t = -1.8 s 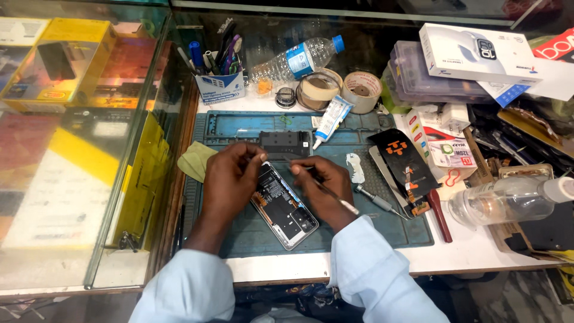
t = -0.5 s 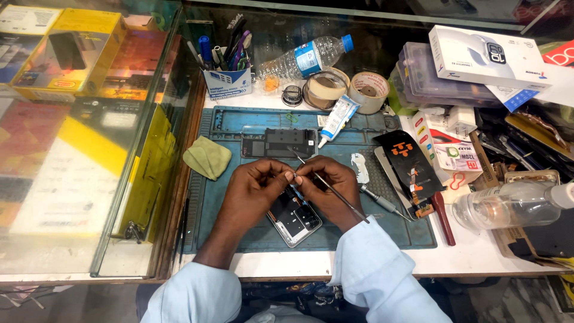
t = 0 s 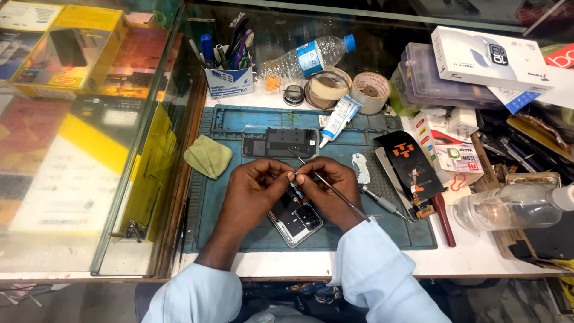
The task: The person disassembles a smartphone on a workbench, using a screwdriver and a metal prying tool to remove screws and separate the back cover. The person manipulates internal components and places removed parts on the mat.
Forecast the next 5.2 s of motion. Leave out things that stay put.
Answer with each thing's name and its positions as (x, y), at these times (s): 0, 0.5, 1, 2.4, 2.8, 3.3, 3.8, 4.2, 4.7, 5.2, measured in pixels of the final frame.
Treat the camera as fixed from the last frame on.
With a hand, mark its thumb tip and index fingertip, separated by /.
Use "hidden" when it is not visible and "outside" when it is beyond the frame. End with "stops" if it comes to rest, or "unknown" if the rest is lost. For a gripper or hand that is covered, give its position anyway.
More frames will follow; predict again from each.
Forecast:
thin metal prying tool: (333, 188) (332, 190) (342, 187) (344, 194) (331, 192) (334, 195) (370, 191) (370, 184) (385, 188) (366, 207)
left hand: (291, 176)/(294, 173) (292, 176)/(291, 169) (291, 175)/(287, 172) (299, 181)/(296, 184) (298, 181)/(295, 183) (302, 179)/(301, 183) (309, 192)/(307, 190) (320, 197)/(320, 194) (306, 189)/(301, 188) (311, 210)/(302, 197)
right hand: (300, 179)/(301, 174) (299, 178)/(299, 172) (312, 173)/(316, 174) (318, 176)/(321, 177) (304, 182)/(308, 179) (308, 177)/(312, 179) (350, 160)/(347, 168) (356, 157)/(354, 164) (378, 150)/(366, 172) (303, 160)/(301, 155)

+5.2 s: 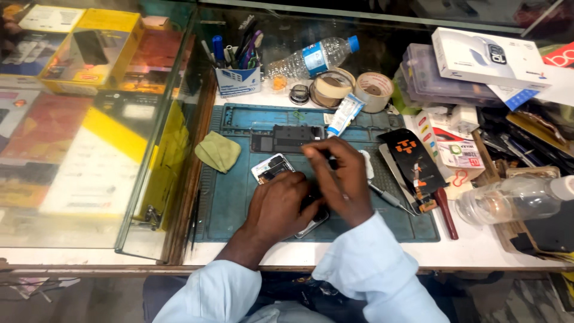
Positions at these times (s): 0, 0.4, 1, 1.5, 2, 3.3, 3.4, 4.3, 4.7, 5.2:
opened smartphone: (289, 196) (291, 193) (277, 196) (277, 194) (276, 193) (280, 193) (280, 193) (279, 195) (276, 184) (278, 197)
thin metal prying tool: (370, 200) (355, 214) (328, 252) (322, 213) (315, 214) (359, 221) (354, 215) (337, 210) (364, 208) (366, 235)
left hand: (316, 202)/(308, 190) (284, 183)/(254, 156) (284, 182)/(260, 152) (274, 187)/(262, 158) (276, 188)/(262, 158) (284, 190)/(269, 155) (285, 190)/(269, 154) (305, 205)/(264, 149) (287, 201)/(264, 147) (285, 226)/(289, 168)
right hand: (310, 153)/(308, 149) (337, 196)/(334, 190) (309, 231)/(304, 220) (301, 211)/(298, 202) (301, 208)/(301, 199) (335, 205)/(332, 192) (332, 203)/(329, 193) (316, 197)/(314, 186) (339, 190)/(338, 181) (344, 217)/(345, 203)

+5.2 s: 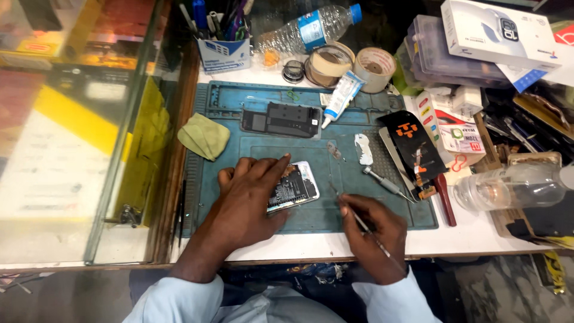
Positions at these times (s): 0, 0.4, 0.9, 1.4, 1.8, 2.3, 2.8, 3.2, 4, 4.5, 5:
thin metal prying tool: (366, 228) (351, 251) (350, 250) (347, 251) (352, 244) (355, 243) (350, 245) (351, 248) (347, 244) (356, 240) (355, 235)
left hand: (281, 218)/(285, 157) (311, 210)/(288, 164) (316, 207)/(290, 165) (318, 202)/(288, 169) (319, 206)/(288, 161) (321, 205)/(288, 164) (320, 204)/(288, 166) (320, 204)/(289, 160) stops
right hand: (343, 208)/(344, 194) (330, 232)/(332, 218) (327, 228)/(332, 217) (327, 225)/(333, 213) (330, 222)/(333, 213) (331, 220)/(336, 213) (330, 223)/(335, 214) (330, 228)/(335, 216) (331, 223)/(334, 215) (336, 222)/(335, 213) (335, 217)/(335, 208)

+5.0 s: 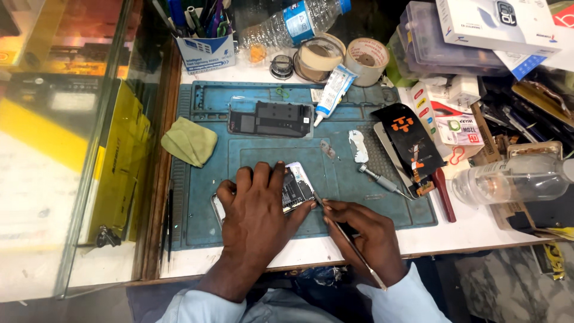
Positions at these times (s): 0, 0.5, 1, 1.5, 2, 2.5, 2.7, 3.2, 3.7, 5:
thin metal prying tool: (350, 240) (345, 236) (344, 229) (335, 217) (331, 203) (350, 197) (352, 200) (348, 201) (348, 228) (349, 234)
left hand: (311, 206)/(280, 166) (310, 208)/(280, 166) (309, 208)/(279, 166) (308, 209)/(279, 165) (309, 209)/(278, 164) (296, 184)/(282, 158) (294, 166)/(292, 160) (281, 152)/(280, 152) (308, 210)/(280, 159) (306, 211)/(285, 169)
right hand: (329, 222)/(329, 212) (324, 217)/(325, 207) (322, 208)/(322, 199) (314, 196)/(316, 190) (311, 189)/(311, 180) (320, 181)/(318, 173) (320, 180)/(318, 170) (323, 184)/(321, 172) (327, 218)/(327, 205) (324, 214)/(327, 206)

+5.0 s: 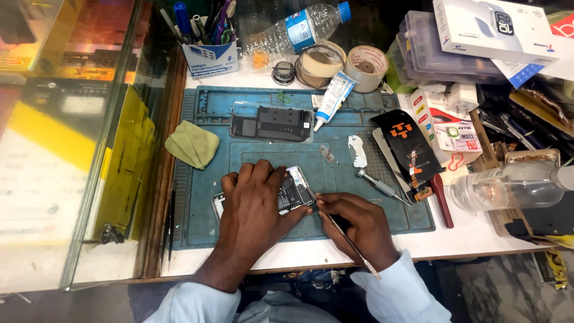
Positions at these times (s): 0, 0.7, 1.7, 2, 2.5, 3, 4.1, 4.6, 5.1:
thin metal prying tool: (346, 236) (351, 235) (340, 233) (351, 229) (341, 230) (352, 225) (347, 233) (342, 230) (332, 223)
left hand: (305, 213)/(284, 172) (305, 213)/(285, 171) (307, 212)/(287, 173) (307, 214)/(286, 173) (306, 214)/(287, 172) (303, 190)/(308, 184) (269, 146)/(266, 147) (286, 169)/(285, 169) (286, 171)/(286, 170)
right hand: (322, 216)/(325, 209) (325, 216)/(326, 207) (319, 211)/(320, 203) (326, 211)/(325, 202) (320, 209)/(321, 201) (327, 206)/(328, 198) (321, 213)/(323, 203) (320, 211)/(321, 201) (314, 204)/(315, 196)

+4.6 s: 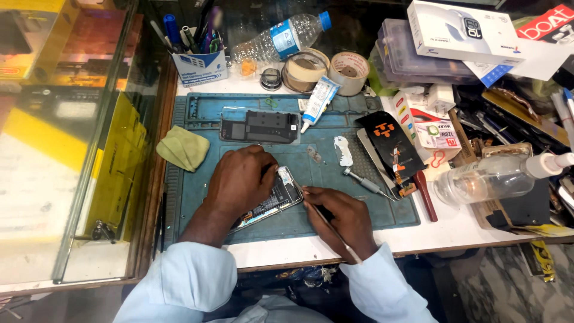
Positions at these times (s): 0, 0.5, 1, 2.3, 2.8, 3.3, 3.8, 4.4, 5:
opened smartphone: (256, 199) (252, 199) (253, 200) (249, 200) (258, 190) (258, 188) stops
thin metal prying tool: (328, 224) (318, 218) (319, 216) (314, 207) (355, 202) (342, 246) (339, 247) (343, 248) (347, 247)
left hand: (273, 168)/(273, 168) (274, 170)/(273, 170) (273, 170)/(273, 170) (273, 169)/(273, 169) (283, 218)/(284, 178) (286, 221)/(274, 159) (293, 223)/(243, 145) stops
right hand: (306, 207)/(307, 198) (301, 201)/(302, 193) (300, 199)/(301, 191) (296, 189)/(296, 179) (331, 178)/(332, 171) (318, 230)/(320, 222) stops

